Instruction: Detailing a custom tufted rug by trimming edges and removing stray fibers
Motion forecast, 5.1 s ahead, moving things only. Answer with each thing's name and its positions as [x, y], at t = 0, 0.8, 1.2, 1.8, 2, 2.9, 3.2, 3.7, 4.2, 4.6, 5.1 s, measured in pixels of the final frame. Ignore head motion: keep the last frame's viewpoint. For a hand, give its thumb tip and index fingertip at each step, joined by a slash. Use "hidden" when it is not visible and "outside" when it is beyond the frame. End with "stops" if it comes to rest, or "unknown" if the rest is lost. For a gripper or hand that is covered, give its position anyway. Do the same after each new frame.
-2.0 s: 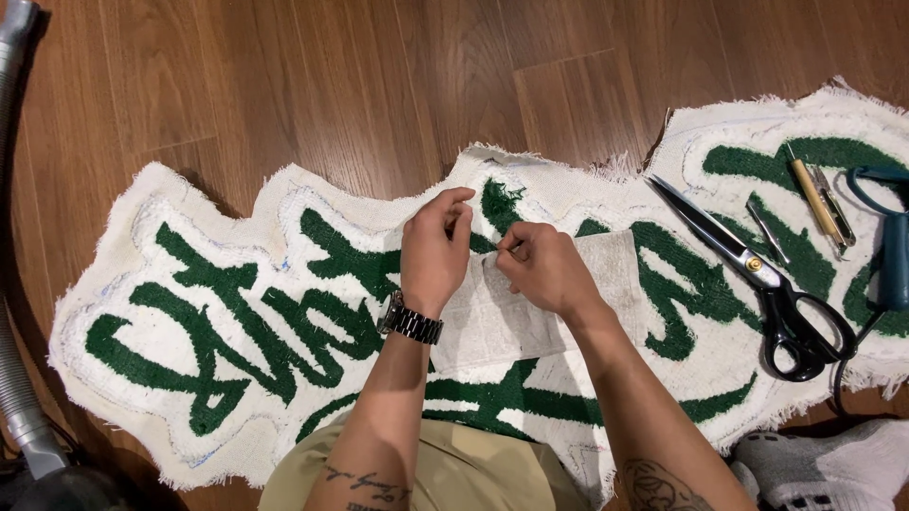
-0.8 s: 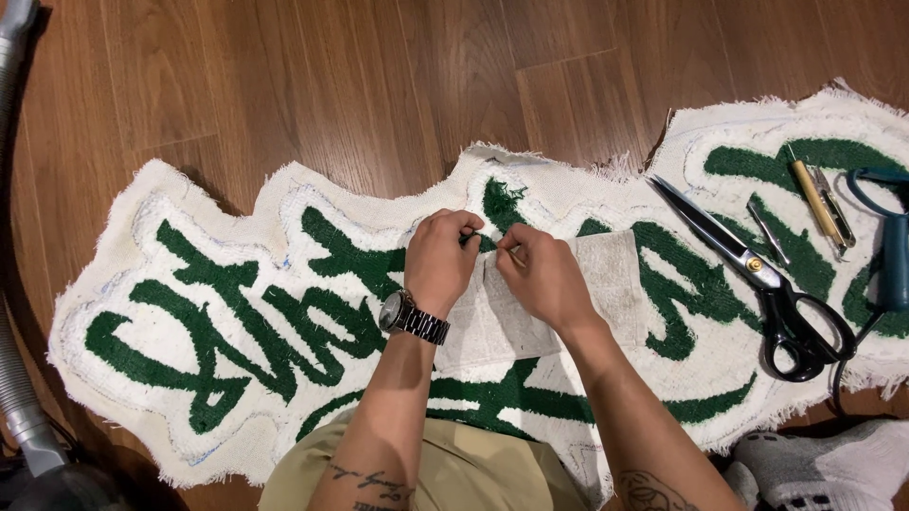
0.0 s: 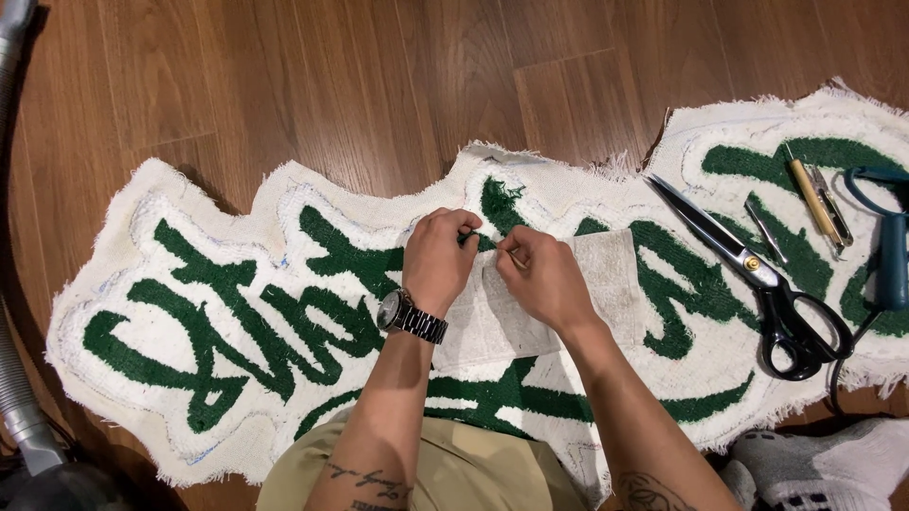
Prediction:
left hand: [473, 242]/[477, 229] [473, 243]/[477, 230] [475, 245]/[484, 233] [476, 240]/[478, 239] [473, 237]/[478, 237] [474, 250]/[473, 238] [470, 250]/[473, 251] [472, 253]/[473, 254] [471, 253]/[471, 254] [472, 253]/[475, 238] [474, 245]/[479, 241]

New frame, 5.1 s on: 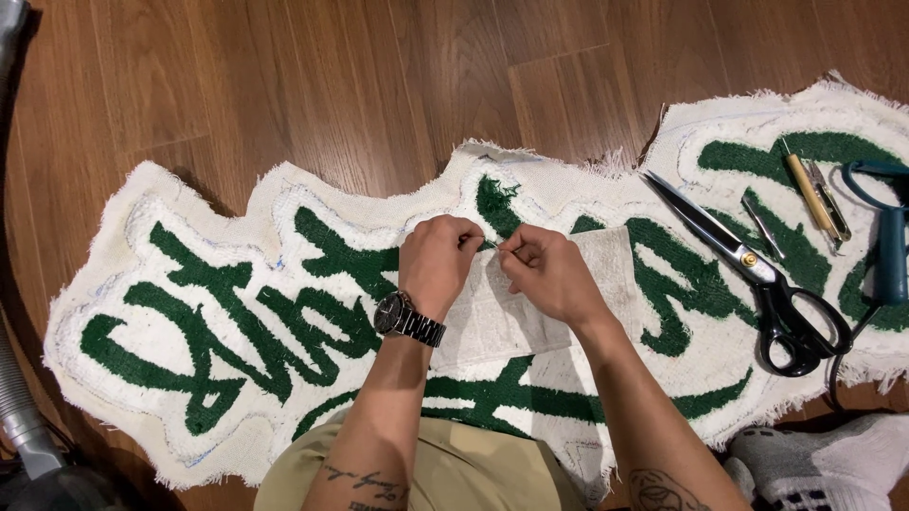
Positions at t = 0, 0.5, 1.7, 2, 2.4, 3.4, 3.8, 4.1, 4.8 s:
large black tailor's scissors: [757, 267] [757, 267] [763, 272] [792, 265] [669, 296] [675, 278] [705, 278] [698, 280] [701, 266]
double-ended wooden detailing pick: hidden hidden [542, 289] [542, 289] [542, 289] [542, 289] [542, 289] [542, 289] [527, 273]
left hand: [473, 245]/[478, 241] [476, 234]/[477, 239] [472, 238]/[473, 240] [471, 234]/[471, 239] [473, 228]/[471, 233] [490, 198]/[492, 197] [494, 188]/[502, 177] [492, 196]/[492, 176] [460, 257]/[459, 243]
right hand: [502, 262]/[501, 260] [500, 270]/[500, 267] [782, 361]/[804, 286] [809, 361]/[837, 288] [686, 371]/[708, 300] [699, 349]/[715, 289] [764, 355]/[746, 289] [742, 337]/[740, 277] [510, 272]/[511, 264]

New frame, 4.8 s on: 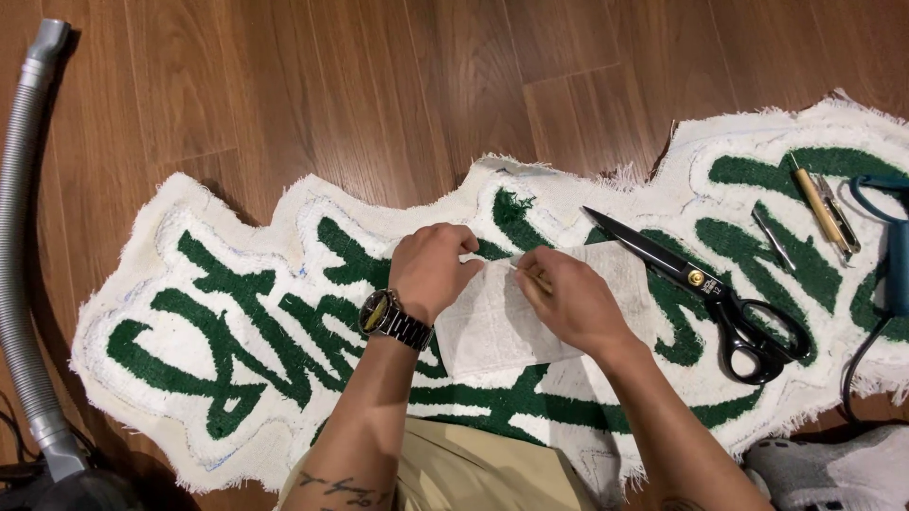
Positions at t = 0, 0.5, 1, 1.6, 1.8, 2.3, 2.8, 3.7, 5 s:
double-ended wooden detailing pick: [540, 282] [549, 320] [549, 322] [551, 322] [552, 322] [548, 322] [544, 322] [538, 336] [533, 315]
left hand: [474, 266]/[472, 254] [489, 257]/[482, 248] [487, 260]/[486, 266] [491, 253]/[486, 247] [491, 254]/[486, 243] [494, 254]/[489, 242] [494, 254]/[490, 237] [484, 243]/[488, 233] [487, 244]/[490, 236]
right hand: [522, 282]/[523, 274] [511, 265]/[509, 260] [510, 265]/[505, 261] stops

